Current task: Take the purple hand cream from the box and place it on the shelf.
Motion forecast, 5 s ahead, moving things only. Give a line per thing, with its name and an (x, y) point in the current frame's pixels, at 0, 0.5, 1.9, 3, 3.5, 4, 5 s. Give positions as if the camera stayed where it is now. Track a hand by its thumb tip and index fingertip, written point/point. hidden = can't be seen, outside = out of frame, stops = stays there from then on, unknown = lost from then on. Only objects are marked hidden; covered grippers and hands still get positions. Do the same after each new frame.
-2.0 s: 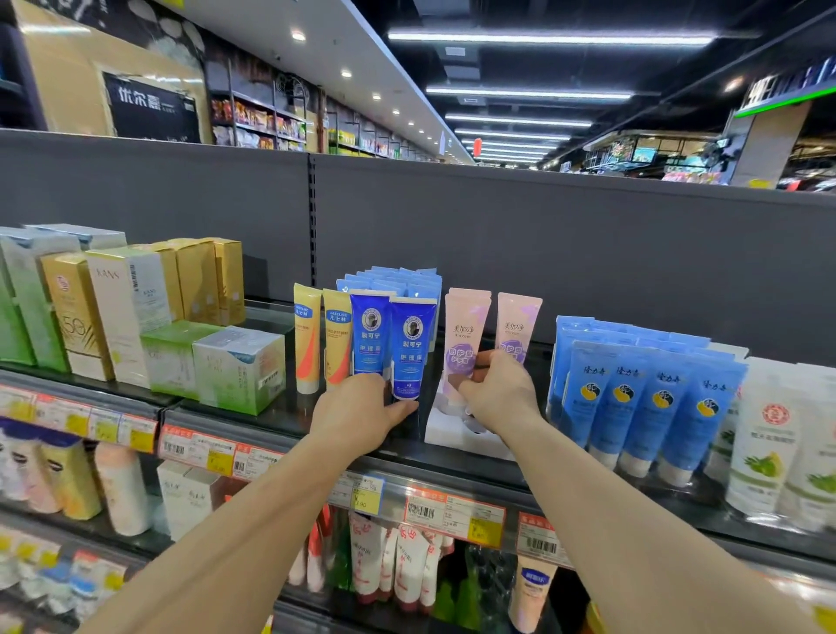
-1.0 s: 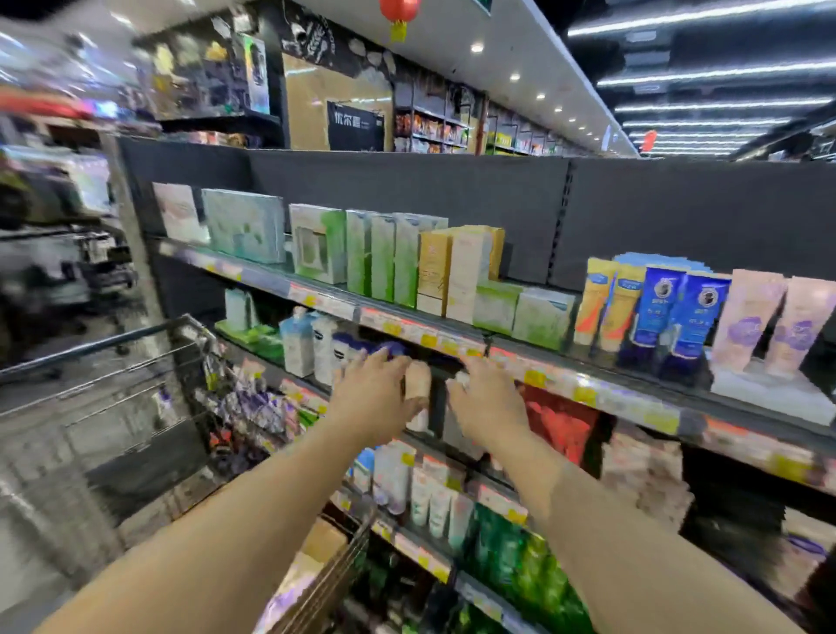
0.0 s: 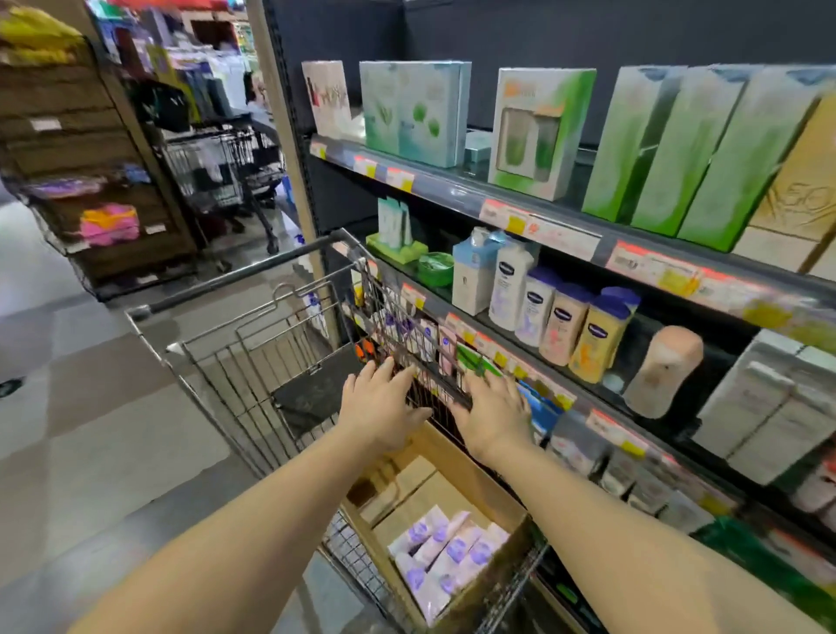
pink and purple hand cream tube: hidden (437, 499) (473, 486) (592, 391) outside hidden hidden
pink and purple hand cream tube: (418, 532) (418, 532) (418, 532) (547, 381) outside hidden hidden
left hand: (432, 402)/(413, 357) (443, 443)/(437, 413) (444, 494)/(441, 500) (548, 433)/(548, 420) outside unknown
right hand: (451, 398)/(467, 363) (479, 438)/(496, 419) (442, 502)/(457, 510) (546, 439)/(555, 447) outside outside outside

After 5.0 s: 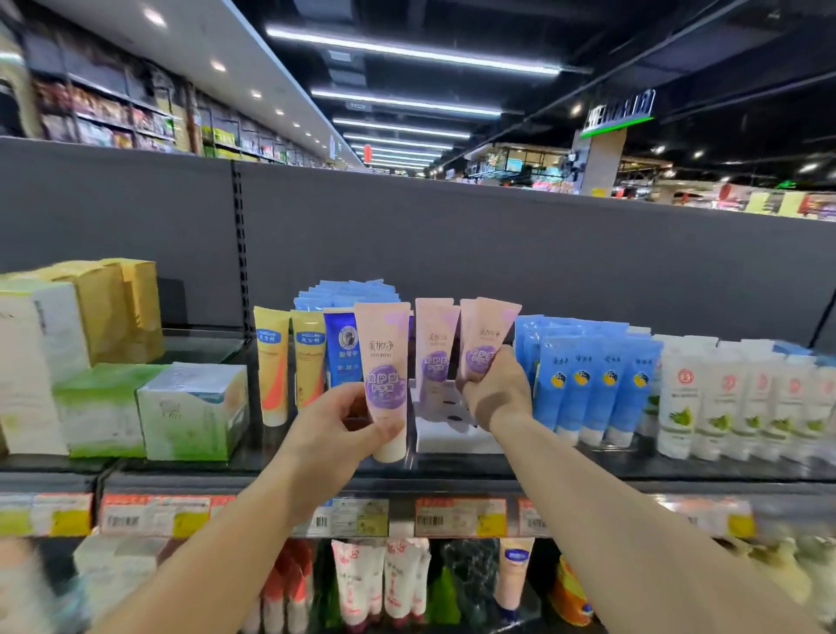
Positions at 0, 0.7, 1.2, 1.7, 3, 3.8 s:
pink and purple hand cream tube: (485, 348) (469, 358) (470, 353) (473, 350) (490, 356) (471, 371)
pink and purple hand cream tube: (384, 379) (382, 387) (381, 393) (412, 372) (448, 355) (421, 370)
left hand: (402, 414)/(401, 395) (395, 424)/(394, 401) (396, 429)/(398, 405) (429, 405)/(423, 381) (470, 428)/(455, 399) (249, 477)/(233, 454)
right hand: (464, 376)/(478, 359) (450, 382)/(476, 363) (457, 374)/(478, 357) (466, 365)/(464, 358) (484, 314)/(481, 312) (248, 424)/(244, 411)

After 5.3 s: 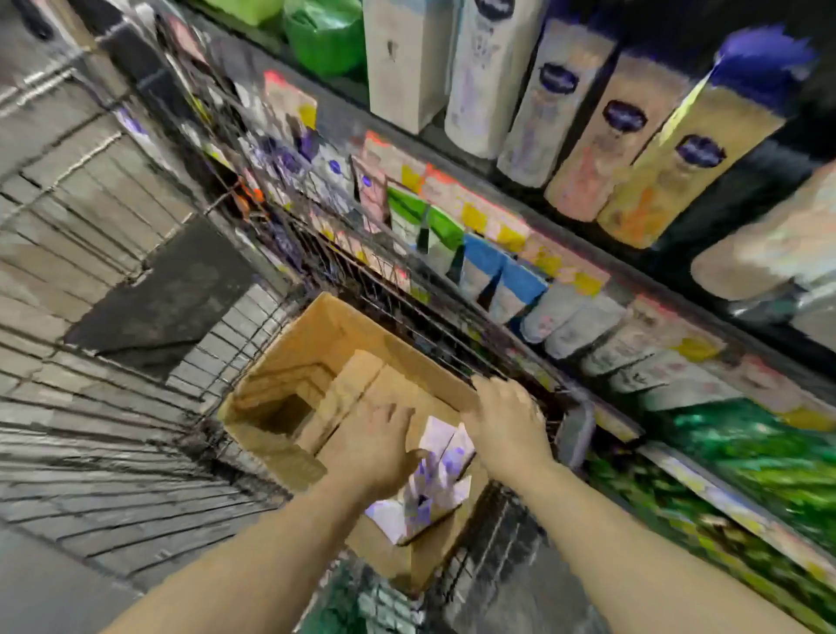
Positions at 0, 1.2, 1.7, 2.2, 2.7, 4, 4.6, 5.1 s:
pink and purple hand cream tube: (430, 457) (430, 411) (426, 425) (469, 357) hidden hidden hidden hidden
pink and purple hand cream tube: (388, 518) (388, 518) (374, 486) (384, 349) hidden hidden hidden hidden
left hand: (424, 443)/(409, 402) (386, 427)/(389, 416) (352, 475)/(358, 469) (387, 381)/(389, 365) unknown
right hand: (462, 405)/(475, 370) (414, 437)/(428, 426) (412, 447)/(421, 436) (441, 393)/(457, 378) outside unknown

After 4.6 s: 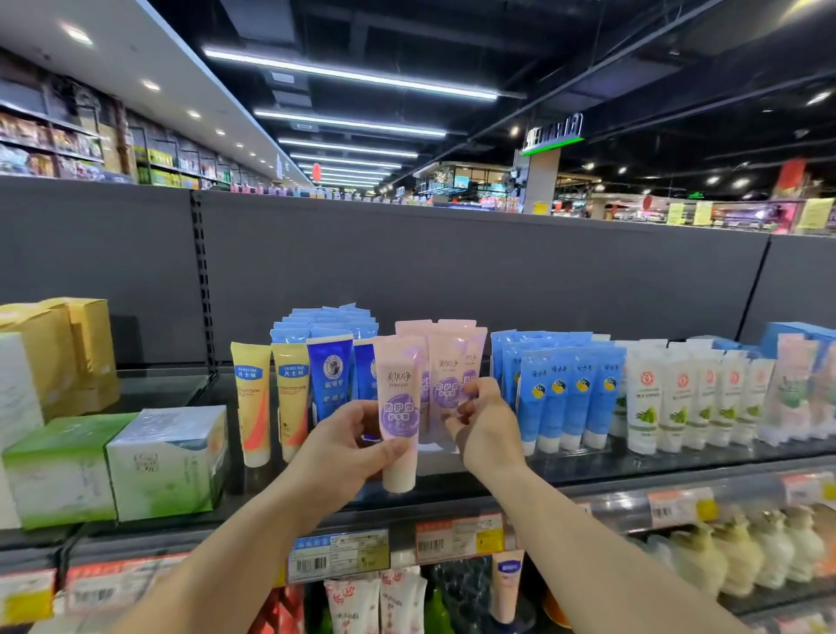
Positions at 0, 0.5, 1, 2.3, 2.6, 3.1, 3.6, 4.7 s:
pink and purple hand cream tube: (449, 380) (458, 376) (467, 373) stops
pink and purple hand cream tube: (400, 410) (440, 374) (423, 392) stops
left hand: (409, 441)/(400, 409) (420, 387)/(423, 381) (368, 431)/(371, 429) outside outside outside outside outside
right hand: (452, 412)/(461, 398) (423, 416)/(436, 384) (415, 426)/(437, 396) outside/(76, 631) outside outside outside outside

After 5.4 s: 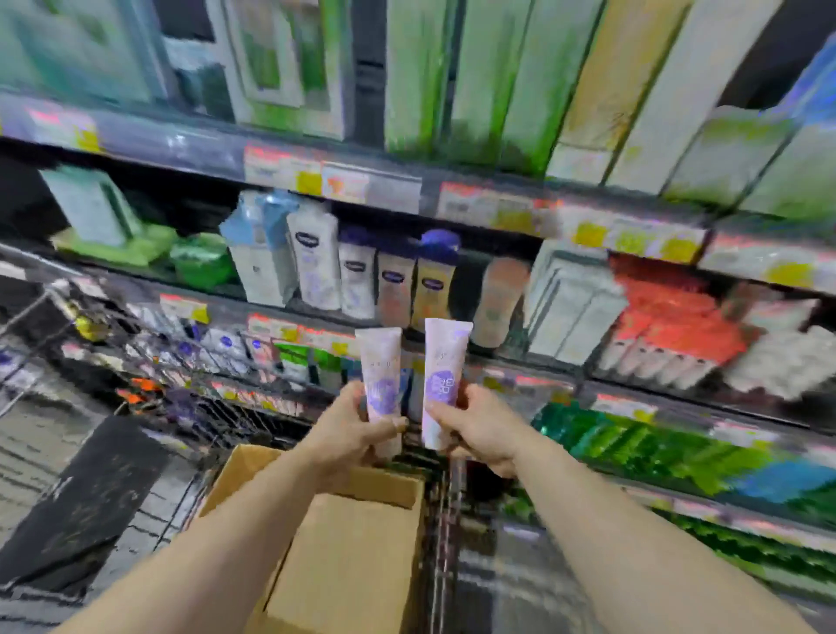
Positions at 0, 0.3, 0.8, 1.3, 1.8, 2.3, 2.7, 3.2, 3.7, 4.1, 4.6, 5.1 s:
pink and purple hand cream tube: (443, 380) (796, 353) outside outside outside hidden hidden hidden hidden hidden hidden hidden
pink and purple hand cream tube: (383, 391) (728, 341) outside outside outside outside outside outside outside stops
left hand: (405, 427)/(387, 404) (723, 391)/(717, 359) outside outside outside outside outside outside outside outside outside outside
right hand: (416, 399)/(428, 401) (754, 381)/(762, 382) outside outside outside outside outside outside outside outside outside outside

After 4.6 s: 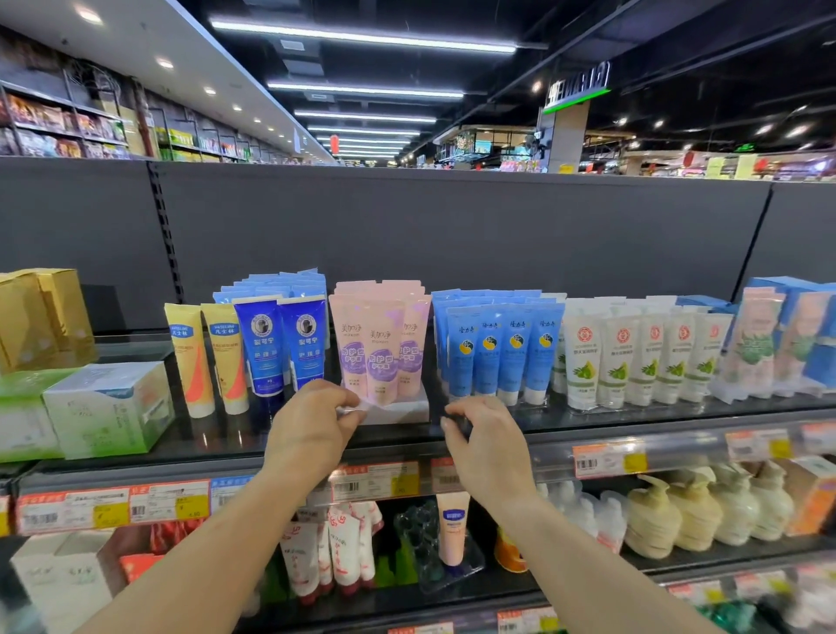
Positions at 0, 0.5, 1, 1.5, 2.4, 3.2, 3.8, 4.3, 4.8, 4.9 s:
white display tray: (388, 410) (369, 408) (369, 408) (369, 408) (369, 408) (369, 408) (369, 408) hidden hidden hidden
left hand: (362, 402)/(355, 389) (474, 416)/(466, 410) (483, 419)/(471, 416) (484, 421)/(474, 419) (493, 412)/(477, 409) (638, 396)/(607, 379) (780, 296)/(756, 278) (766, 284)/(745, 306) (773, 301)/(767, 292) (802, 296)/(770, 288)
right hand: (445, 414)/(443, 403) (539, 406)/(542, 400) (526, 412)/(532, 399) (529, 412)/(532, 407) (534, 405)/(534, 403) (730, 380)/(730, 345) outside/(817, 277) (760, 293)/(739, 296) (797, 297)/(765, 273) (811, 296)/(781, 277)

